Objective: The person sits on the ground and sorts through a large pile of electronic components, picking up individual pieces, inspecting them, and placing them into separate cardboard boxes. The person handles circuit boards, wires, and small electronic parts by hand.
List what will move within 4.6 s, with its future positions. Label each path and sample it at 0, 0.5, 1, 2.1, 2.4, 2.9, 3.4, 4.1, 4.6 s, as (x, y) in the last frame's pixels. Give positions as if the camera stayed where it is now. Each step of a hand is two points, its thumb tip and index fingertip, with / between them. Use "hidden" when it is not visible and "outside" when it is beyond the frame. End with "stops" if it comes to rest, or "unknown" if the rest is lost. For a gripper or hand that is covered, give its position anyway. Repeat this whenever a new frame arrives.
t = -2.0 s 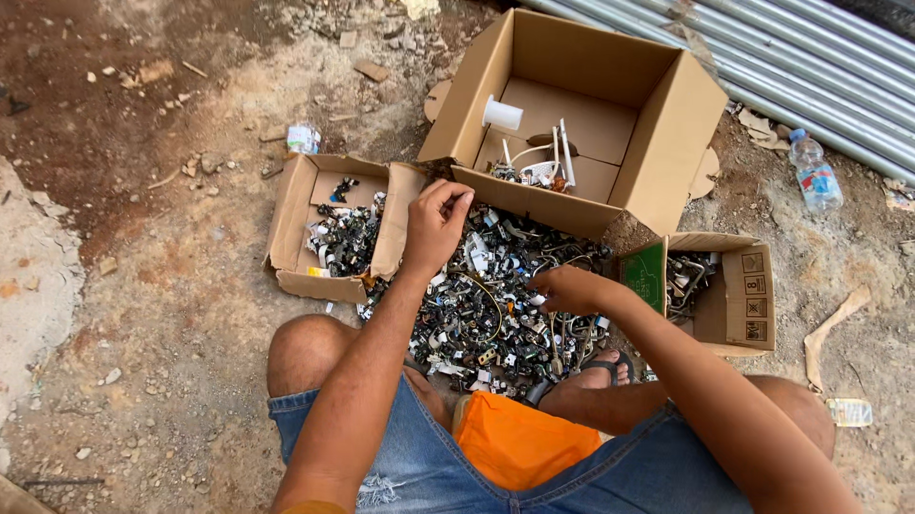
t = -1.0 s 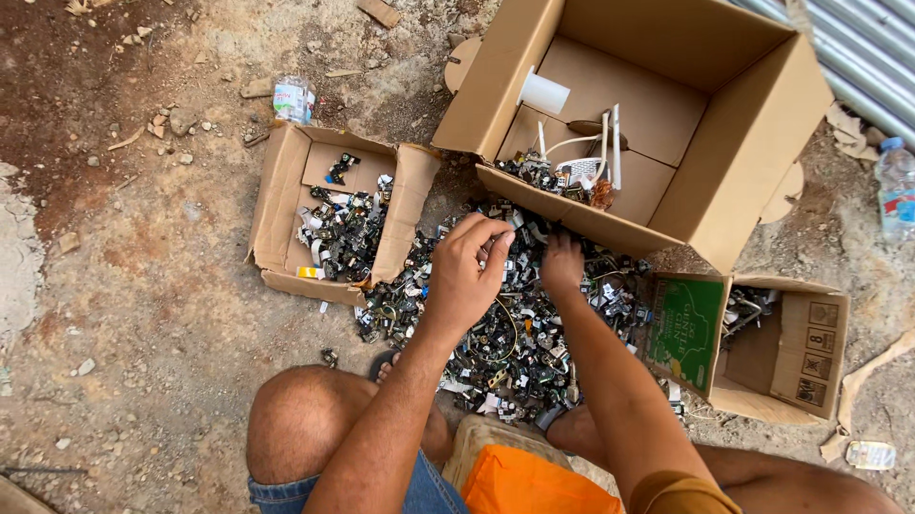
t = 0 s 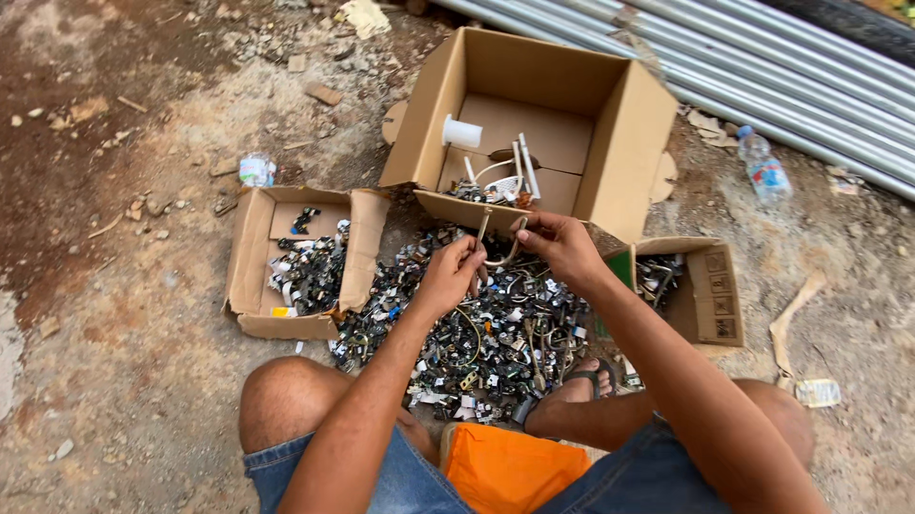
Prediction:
short beige cable: (500, 260) (607, 296) (662, 318) hidden hidden hidden hidden hidden hidden
small circuit board with metal connector: hidden hidden hidden hidden hidden hidden hidden (458, 266) (504, 251)
left hand: (481, 252)/(489, 260) (535, 334)/(527, 321) (498, 348)/(486, 326) (497, 319)/(486, 301) (469, 290)/(462, 276) (437, 280)/(434, 267) (431, 264)/(430, 256) (429, 262)/(426, 255) (499, 256)/(504, 230)
right hand: (517, 234)/(511, 224) (629, 286)/(626, 272) (674, 322)/(678, 316) (636, 291)/(622, 273) (521, 296)/(513, 281) (471, 313)/(469, 303) (463, 269)/(458, 254) (456, 274)/(459, 260) (507, 274)/(506, 237)

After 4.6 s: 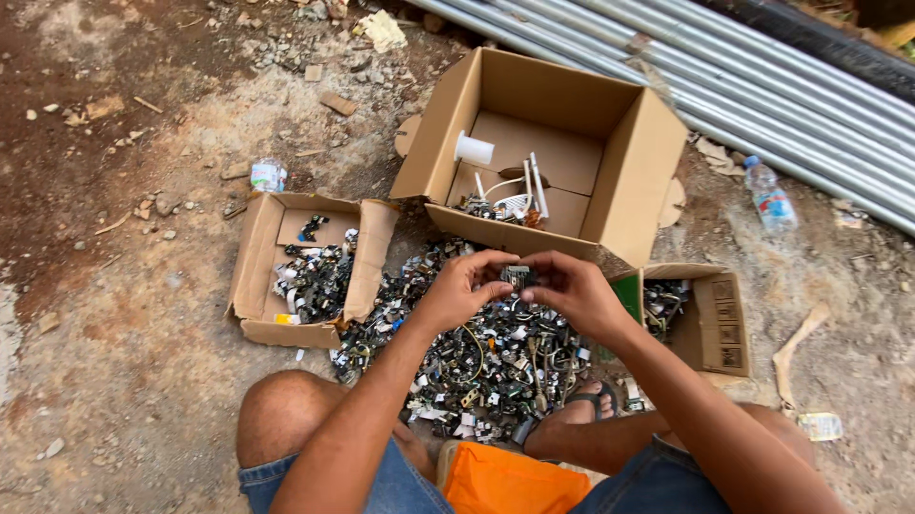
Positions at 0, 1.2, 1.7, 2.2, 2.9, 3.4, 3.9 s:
small circuit board with metal connector: (516, 277) (543, 296) (551, 300) (551, 302) (680, 283) (695, 318) hidden
left hand: (512, 282)/(517, 256) (536, 306)/(540, 272) (544, 307)/(542, 291) (547, 307)/(545, 291) (525, 309)/(524, 303) (502, 314)/(502, 308) (508, 317)/(508, 313)
right hand: (519, 301)/(519, 263) (559, 317)/(563, 273) (574, 302)/(569, 294) (565, 304)/(565, 285) (697, 292)/(707, 268) (698, 325)/(700, 319) (652, 313)/(657, 306)

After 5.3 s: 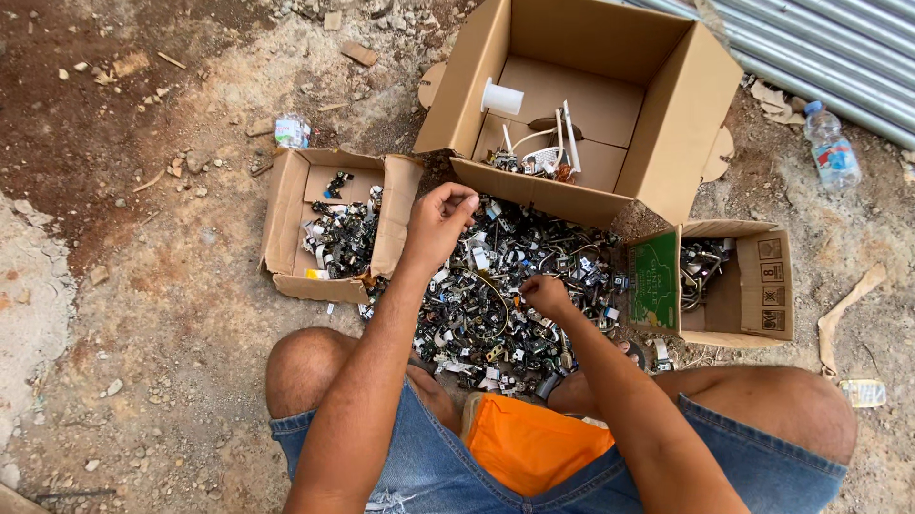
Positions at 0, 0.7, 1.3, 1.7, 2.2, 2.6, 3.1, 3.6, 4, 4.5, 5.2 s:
small dark green circuit board: hidden hidden (495, 276) (487, 254) (574, 262) (591, 259) (592, 251) (586, 246) (592, 250) (809, 292) hidden
left hand: (473, 199)/(476, 197) (497, 193)/(499, 192) (495, 191)/(497, 189) (487, 186)/(489, 186) (563, 280)/(568, 255) (574, 255)/(579, 246) (577, 245)/(586, 236) (571, 242)/(578, 236) (578, 250)/(585, 241) (557, 251)/(559, 251) (544, 259)/(545, 255)
right hand: (525, 298)/(518, 292) (504, 307)/(508, 291) (485, 288)/(488, 277) (482, 272)/(477, 241) (570, 280)/(583, 250) (582, 277)/(593, 239) (589, 260)/(594, 239) (588, 260)/(598, 226) (592, 262)/(602, 230) (811, 311)/(815, 279) (719, 252)/(733, 236)

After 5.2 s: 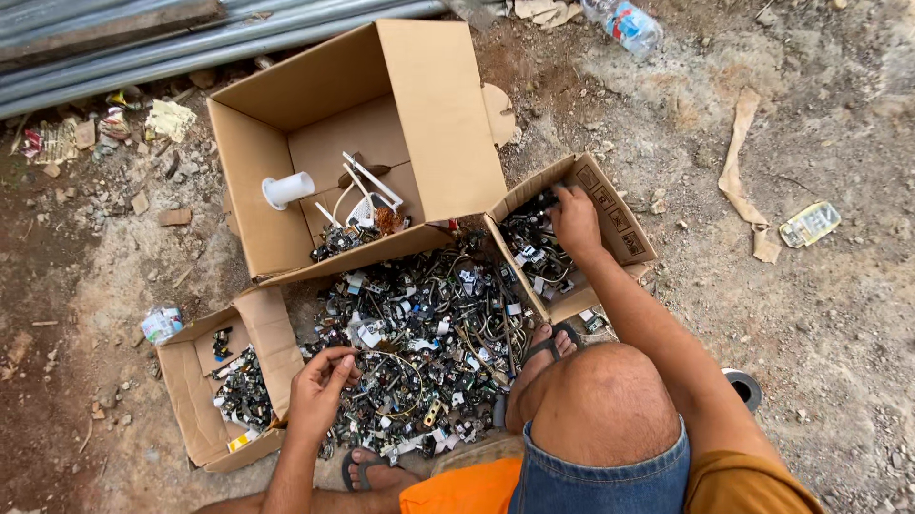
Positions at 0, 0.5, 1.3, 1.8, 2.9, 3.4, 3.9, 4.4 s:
left hand: (350, 361)/(356, 352) (340, 356)/(346, 347) (177, 379)/(186, 374) (165, 375)/(178, 370) (270, 414)/(282, 390) (278, 413)/(281, 395) (280, 406)/(282, 389) (259, 405)/(270, 383)
right hand: (551, 209)/(555, 185) (517, 251)/(508, 233) (349, 398)/(348, 381) (419, 370)/(411, 345) (300, 406)/(287, 368) (283, 424)/(270, 396) (274, 417)/(261, 389) (280, 407)/(272, 378)

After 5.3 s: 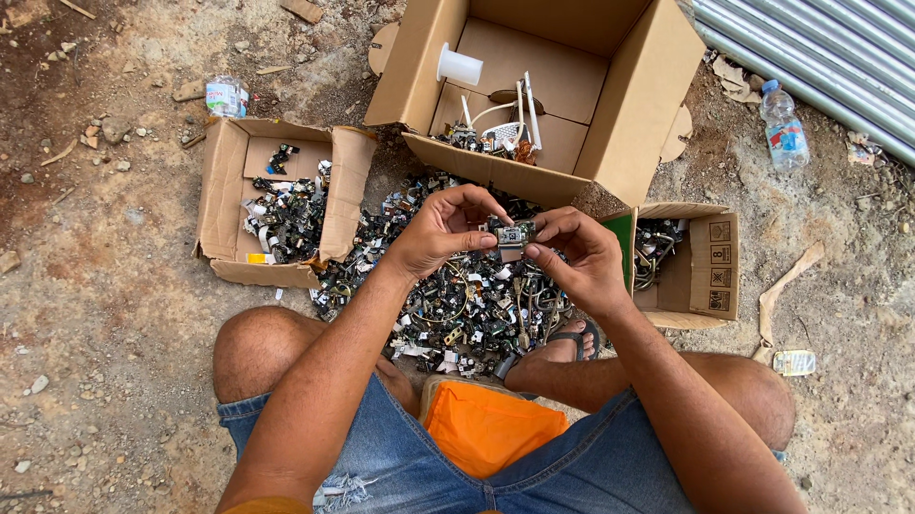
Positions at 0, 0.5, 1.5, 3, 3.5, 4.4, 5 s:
circuit board with white ribbon cables: (512, 237) (512, 236) (513, 239) (552, 273) (715, 297) (659, 242) hidden
left hand: (498, 241)/(500, 213) (503, 242)/(505, 215) (503, 244)/(505, 217) (544, 277)/(551, 245) (506, 299)/(500, 289) (492, 286)/(492, 283) (462, 234)/(461, 229)
right hand: (531, 248)/(541, 240) (527, 244)/(529, 236) (535, 229)/(537, 226) (565, 260)/(556, 248) (736, 286)/(727, 279) (657, 238)/(667, 237) (622, 254)/(606, 231)

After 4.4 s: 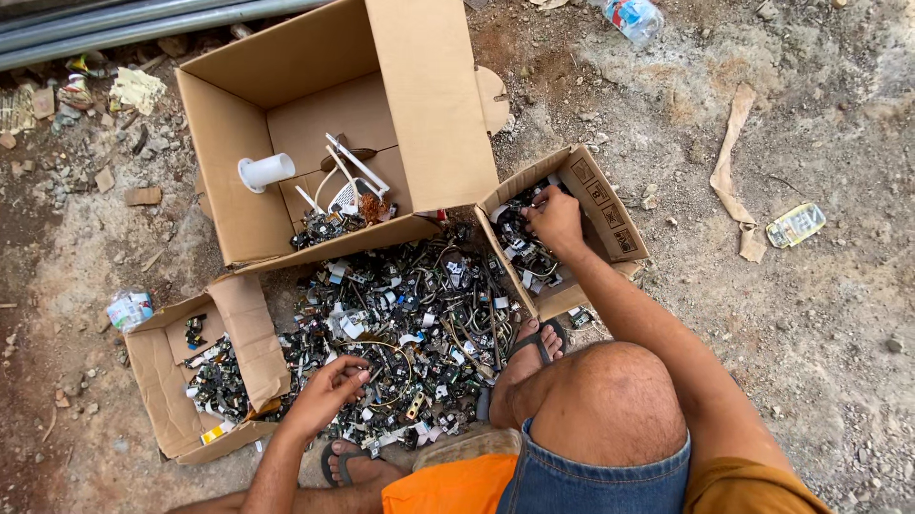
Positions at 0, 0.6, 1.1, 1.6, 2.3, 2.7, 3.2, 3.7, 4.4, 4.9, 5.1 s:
small green circuit board with grey port: hidden hidden hidden hidden (397, 309) (238, 338) (261, 412) (262, 387) (247, 391) (245, 380) (257, 378)
left hand: (364, 375)/(371, 367) (266, 372)/(272, 361) (127, 405)/(139, 394) (172, 374)/(182, 368) (189, 353)/(199, 346) (211, 359)/(209, 349) (258, 424)/(258, 412) (255, 404)/(256, 396) (243, 413)/(248, 399) (246, 401)/(241, 372) (265, 401)/(246, 361)
right hand: (523, 212)/(534, 204) (367, 335)/(363, 306) (306, 408)/(314, 387) (406, 321)/(404, 317) (397, 320)/(393, 306) (266, 339)/(257, 312) (266, 426)/(254, 390) (272, 391)/(264, 358) (252, 398)/(239, 370) (256, 398)/(239, 355) (261, 382)/(257, 355)

